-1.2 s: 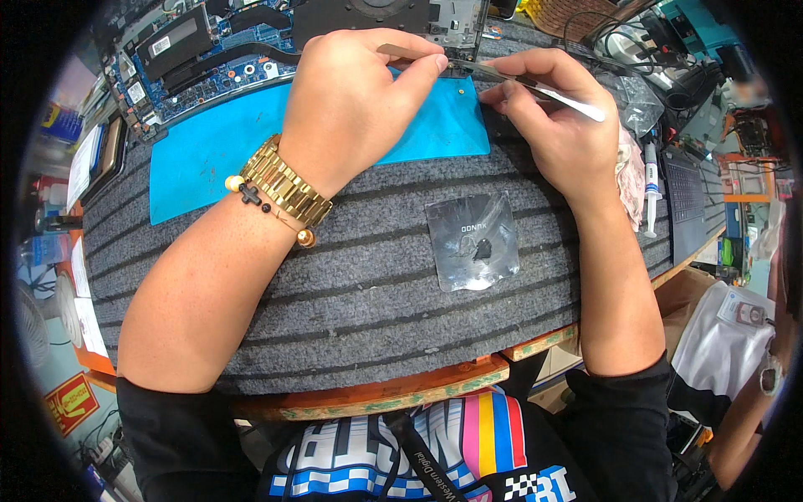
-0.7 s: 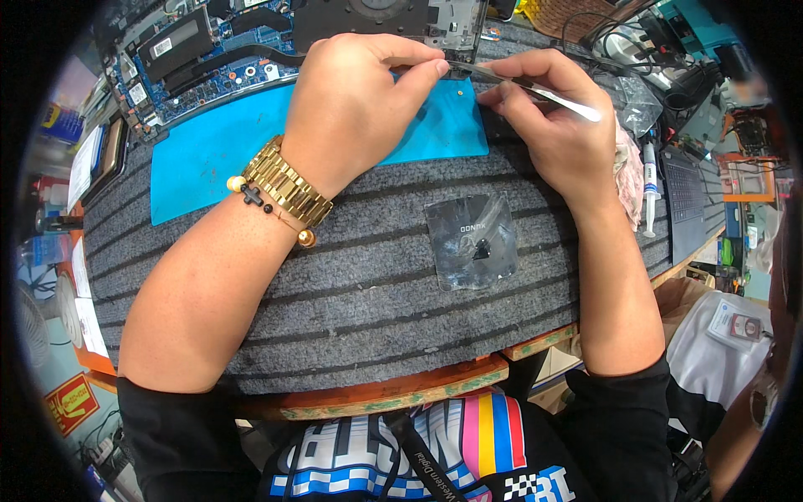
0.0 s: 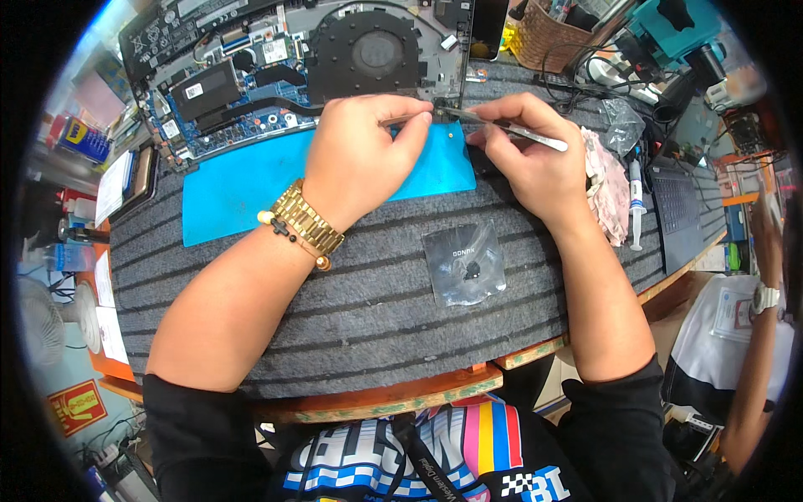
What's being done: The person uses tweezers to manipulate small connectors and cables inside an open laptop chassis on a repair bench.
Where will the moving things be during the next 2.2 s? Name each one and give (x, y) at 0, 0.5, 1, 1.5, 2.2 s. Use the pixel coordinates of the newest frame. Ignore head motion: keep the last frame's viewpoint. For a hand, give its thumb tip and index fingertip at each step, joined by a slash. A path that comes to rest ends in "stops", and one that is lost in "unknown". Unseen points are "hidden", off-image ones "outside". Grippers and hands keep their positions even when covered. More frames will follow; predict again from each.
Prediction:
flat metal pry tool: (398, 120) (398, 117) (398, 113) (399, 109) (398, 97)
left hand: (421, 121)/(422, 108) (419, 120)/(421, 110) (422, 114)/(421, 109) (424, 112)/(421, 106) (423, 104)/(421, 104)

